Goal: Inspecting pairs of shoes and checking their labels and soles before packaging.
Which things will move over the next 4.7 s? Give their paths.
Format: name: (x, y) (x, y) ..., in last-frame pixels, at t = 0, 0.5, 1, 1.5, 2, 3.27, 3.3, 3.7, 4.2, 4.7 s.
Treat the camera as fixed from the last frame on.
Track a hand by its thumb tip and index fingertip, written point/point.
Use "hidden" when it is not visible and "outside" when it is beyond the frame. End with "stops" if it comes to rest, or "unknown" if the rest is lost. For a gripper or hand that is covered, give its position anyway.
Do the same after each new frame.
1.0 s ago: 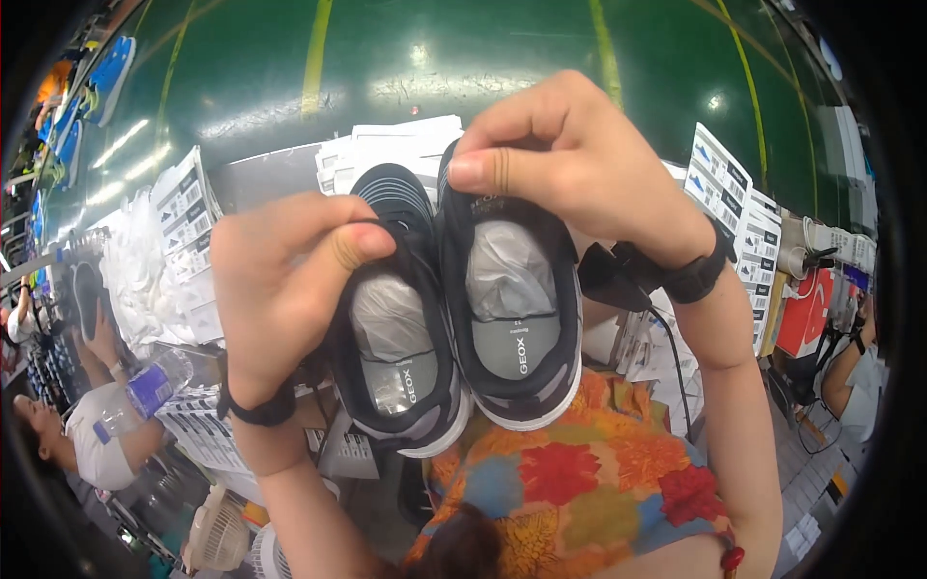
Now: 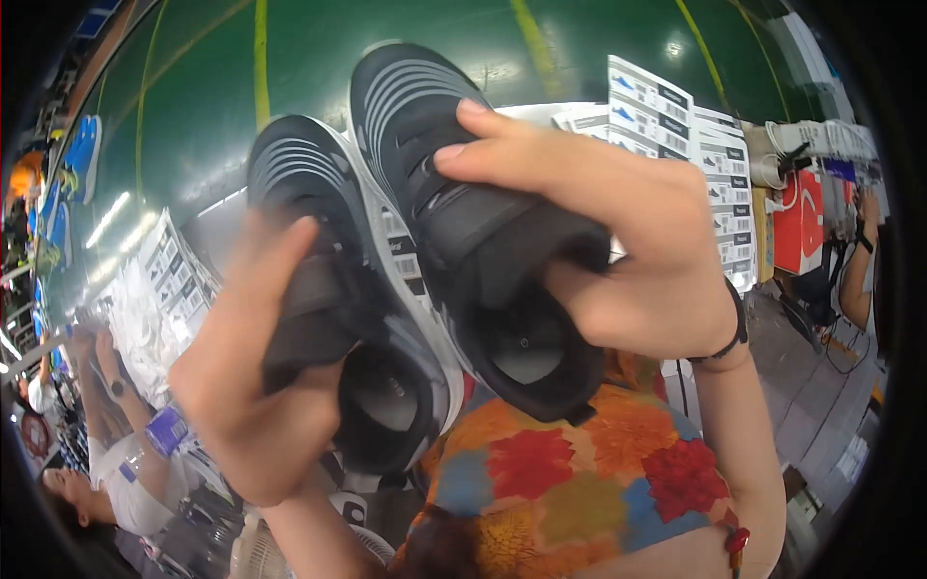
black sneaker (left foot): (345, 289) (447, 190) (641, 170) (726, 224) stops
black sneaker (right foot): (471, 232) (680, 184) (727, 215) (725, 212) (725, 212) (725, 212) (725, 212) (725, 212) (660, 189) (719, 227)
white barcode label: hidden (723, 277) (723, 277) (723, 277) (723, 277) (774, 288) (762, 262) (720, 207) (676, 223) (754, 237)
left hand: (308, 338)/(280, 231) (347, 236)/(321, 171) (603, 215)/(614, 147) (748, 246)/(744, 228) (704, 281)/(704, 217) (763, 149)/(767, 150) (757, 144)/(763, 142) (492, 160)/(503, 111) (461, 197)/(465, 149) (725, 261)/(692, 163)
right hand: (560, 241)/(478, 159) (680, 197)/(679, 111) (713, 258)/(729, 222) (742, 273)/(749, 264) (730, 277)/(739, 253) (789, 268)/(791, 246) (781, 257)/(781, 228) (727, 221)/(745, 162) (635, 363)/(657, 269) (709, 355)/(740, 322)

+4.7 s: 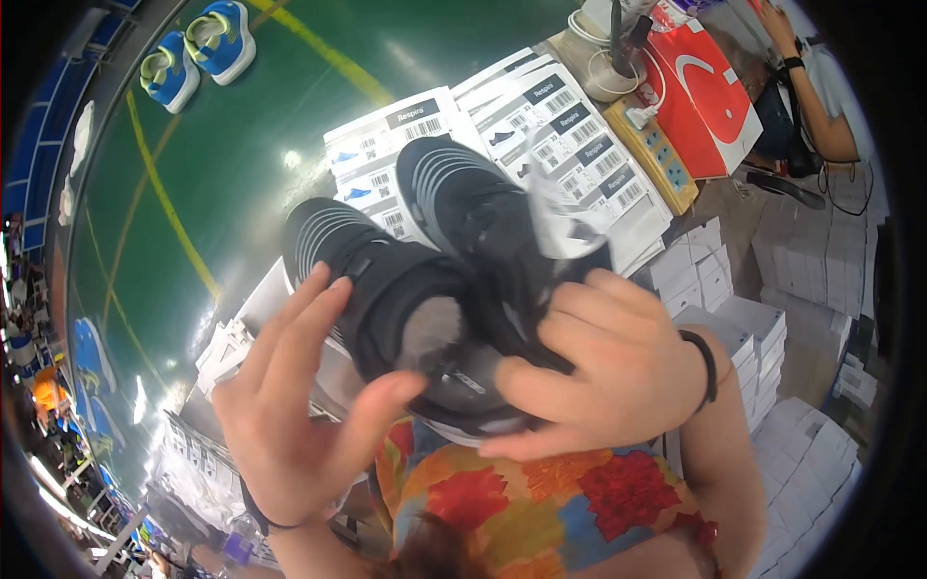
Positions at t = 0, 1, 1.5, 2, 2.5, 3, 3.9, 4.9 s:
black sneaker (left foot): (398, 311) (516, 292) (851, 160) (712, 45) (719, 53) stops
black sneaker (right foot): (492, 246) (634, 212) (870, 233) (776, 109) (759, 124) stops
white barcode label: (559, 220) (632, 285) hidden hidden hidden hidden hidden hidden
blue sneaker with lime lining (left foot): (169, 72) (169, 72) (169, 72) (169, 72) (167, 45) (164, 173) (263, 404) (302, 384)
blue sneaker with lime lining (right foot): (220, 42) (220, 42) (220, 42) (220, 42) (230, 24) (188, 125) (331, 391) (420, 336)
left hand: (398, 369)/(320, 278) (467, 408)/(371, 248) (279, 171)/(238, 98) (231, 92)/(190, 61) (239, 42)/(209, 55) (170, 137)/(164, 154) (388, 478)/(351, 468) (302, 451)/(245, 396)
right hand: (506, 429)/(535, 381) (624, 423)/(623, 418) (811, 263)/(850, 285) (698, 74)/(736, 72) (742, 142)/(782, 138) (532, 320)/(557, 292) (400, 459)/(382, 340) (469, 392)/(450, 283)

